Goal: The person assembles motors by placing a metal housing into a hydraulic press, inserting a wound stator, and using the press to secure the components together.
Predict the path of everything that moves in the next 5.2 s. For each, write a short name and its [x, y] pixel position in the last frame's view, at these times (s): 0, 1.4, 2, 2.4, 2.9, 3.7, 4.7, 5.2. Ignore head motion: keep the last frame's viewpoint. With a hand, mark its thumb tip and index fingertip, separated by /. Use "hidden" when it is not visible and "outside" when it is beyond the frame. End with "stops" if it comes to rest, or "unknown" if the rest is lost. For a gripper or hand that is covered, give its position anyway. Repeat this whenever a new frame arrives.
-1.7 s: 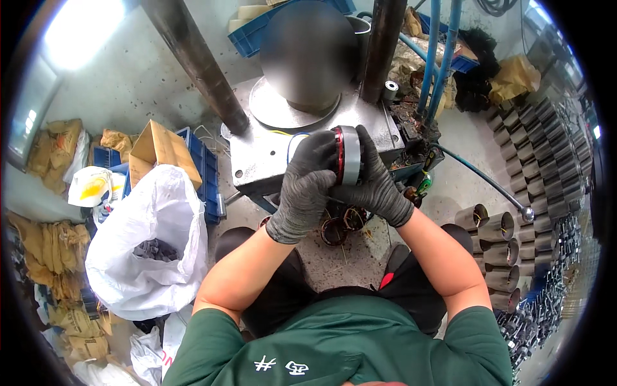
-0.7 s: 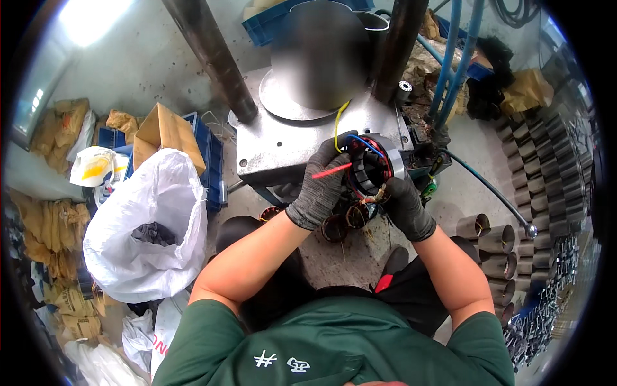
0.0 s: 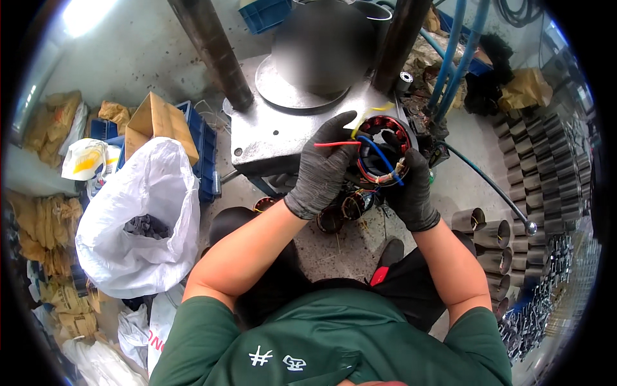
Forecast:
wound stator with coloured leads: [383, 152] [389, 139] [367, 61] [350, 19] outside outside outside outside
left hand: [357, 144]/[358, 123] [388, 171]/[368, 100] outside [298, 4]/outside [324, 4]/outside [315, 20]/outside outside outside
right hand: [411, 150]/[381, 140] [441, 128]/[382, 120] [403, 116]/[369, 119] [404, 119]/[373, 122] [403, 124]/[376, 137] [382, 140]/[364, 144] [344, 159]/[325, 163] [342, 165]/[328, 167]

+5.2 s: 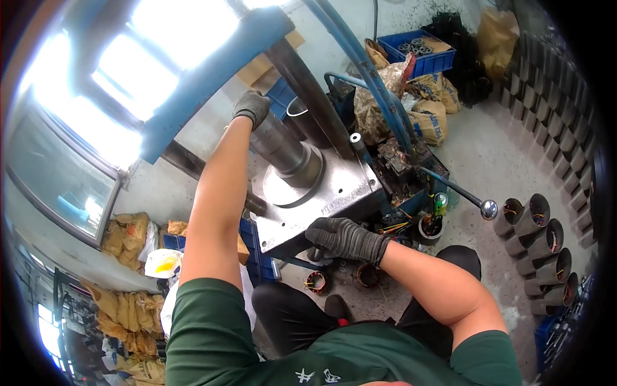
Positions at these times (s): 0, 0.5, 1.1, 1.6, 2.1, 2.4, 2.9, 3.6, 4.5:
shiny steel motor housing: hidden hidden hidden hidden hidden [273, 309] [273, 309] [282, 304] [202, 188]
press lever with ball knob: [456, 188] [456, 188] [456, 188] [456, 188] [456, 188] [456, 188] [456, 188] [465, 142] [432, 141]
left hand: [266, 100]/[261, 101] [227, 105]/[227, 104] [244, 103]/[246, 102] [250, 114]/[246, 111] [239, 105]/[243, 95] [231, 191]/[230, 182] [300, 331]/[293, 326] [298, 313]/[291, 310] [195, 212]/[191, 213]
right hand: [308, 235]/[309, 238] [312, 232]/[314, 238] [310, 238]/[312, 238] [314, 239]/[315, 238] [317, 238]/[318, 239] [338, 232]/[333, 227] [474, 209]/[459, 199] [498, 106]/[501, 94] [437, 84]/[457, 67]

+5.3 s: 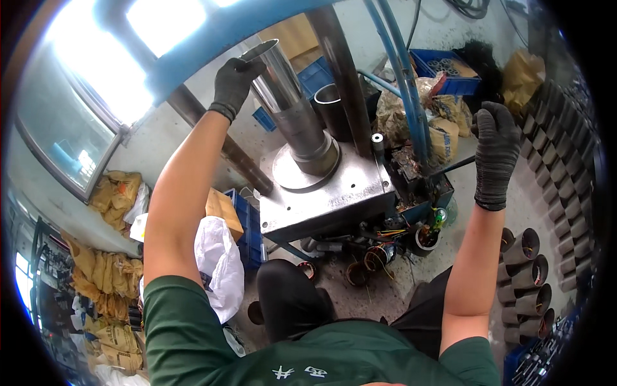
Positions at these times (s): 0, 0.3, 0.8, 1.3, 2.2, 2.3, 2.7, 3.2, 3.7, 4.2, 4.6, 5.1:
press lever with ball knob: [460, 164] [459, 165] [460, 170] [463, 205] [460, 212] [460, 211] [461, 211] [459, 202] [468, 182] [464, 199] [456, 206] [458, 211]
left hand: [262, 65]/[250, 67] [267, 59]/[254, 66] [267, 65]/[253, 65] [316, 175]/[306, 165] [322, 170]/[305, 150] [322, 170]/[304, 151] [326, 167]/[303, 151] [322, 168]/[302, 151] stops
right hand: [484, 111]/[482, 108] [483, 112]/[481, 105] [476, 129]/[478, 124] [480, 259]/[477, 252] [473, 267]/[483, 268] [474, 267]/[484, 268] [476, 265]/[484, 267] [488, 251]/[481, 243] [493, 160]/[490, 139] [501, 229]/[494, 214] [480, 252]/[471, 241] [473, 267]/[475, 265]

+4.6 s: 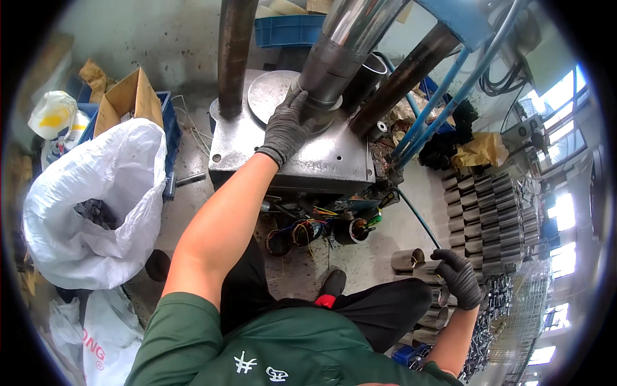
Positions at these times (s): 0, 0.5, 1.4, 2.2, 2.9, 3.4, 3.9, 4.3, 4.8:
press lever with ball knob: [420, 222] [418, 227] [418, 226] [420, 221] [421, 223] [421, 223] [421, 218] [422, 219] [447, 191]
left hand: [309, 122]/[304, 92] [308, 123]/[303, 92] [310, 121]/[305, 92] [310, 122]/[304, 91] [311, 121]/[305, 91] [311, 122]/[305, 92] [310, 122]/[305, 91] [310, 121]/[305, 92] [261, 123]/[270, 110]
right hand: [439, 269]/[433, 258] [428, 278]/[427, 277] [430, 275]/[433, 278] [440, 270]/[434, 259] [437, 272]/[430, 265] [437, 273]/[430, 265] [445, 264]/[439, 253] [445, 266]/[437, 257] [498, 164]/[498, 159]

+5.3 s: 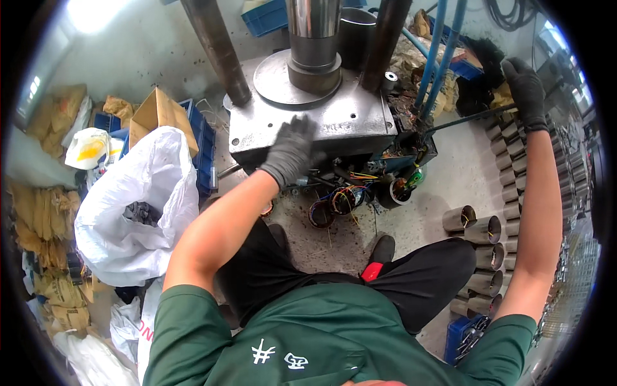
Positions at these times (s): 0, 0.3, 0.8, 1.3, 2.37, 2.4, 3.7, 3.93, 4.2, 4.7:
shiny steel motor housing: [313, 17] [313, 17] [313, 17] [313, 17] [299, 8] [302, 8] [381, 156] [412, 203] [472, 217] [507, 296]
cylindrical steel press mandrel: [314, 54] [314, 54] [314, 54] [314, 54] [298, 65] [301, 66] [328, 86] [332, 108] stops
press lever with ball knob: [472, 118] [473, 116] [474, 116] [477, 123] [439, 144] stops
left hand: [320, 153]/[313, 124] [325, 135]/[328, 115] [302, 106]/[302, 100] [358, 147]/[352, 142] [337, 81]/[335, 75] [334, 79]/[333, 74] [342, 69]/[318, 63] [336, 63]/[325, 61] [328, 58]/[316, 54] [328, 58]/[314, 54]
right hand: [503, 61]/[507, 60] [500, 62]/[504, 61] [501, 63]/[506, 63] [510, 77]/[512, 75] [290, 1]/outside [299, 8]/[310, 3] [379, 160]/[369, 162] [407, 186]/[398, 187] [474, 196]/[471, 196] [512, 287]/[508, 291]

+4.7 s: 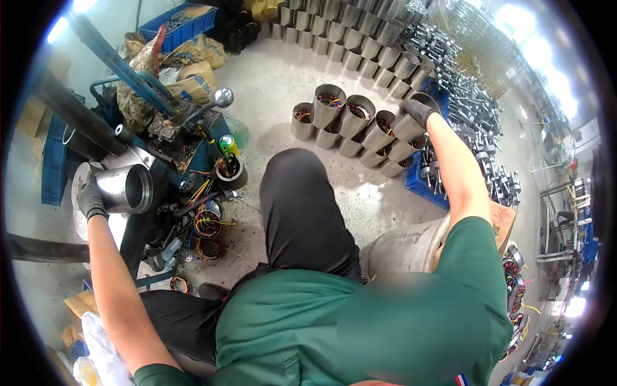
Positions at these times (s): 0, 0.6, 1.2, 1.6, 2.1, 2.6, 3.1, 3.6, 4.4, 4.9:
cylindrical steel press mandrel: [123, 189] [129, 189] [129, 184] [117, 198] [103, 184] [69, 167] [71, 174] [62, 209] stops
wound stator with coloured leads: [187, 282] [187, 282] [187, 282] [187, 282] [187, 282] [187, 282] hidden hidden [201, 284] [166, 269]
left hand: [91, 166]/[87, 171] [92, 172]/[92, 169] [90, 175]/[95, 177] [111, 194]/[104, 205] [106, 190]/[114, 192] [83, 173]/[90, 165] [68, 224]/[72, 218] [59, 271]/[62, 264] [63, 283]/[64, 275] [68, 261]/[70, 253]
right hand: [406, 108]/[409, 114] [403, 109]/[405, 108] [319, 86]/[320, 80] [124, 184]/[127, 181] [109, 185]/[106, 174] [80, 150]/[73, 164] [45, 162]/[45, 160] [197, 268]/[190, 270] [199, 281]/[200, 280] [170, 277]/[171, 267]

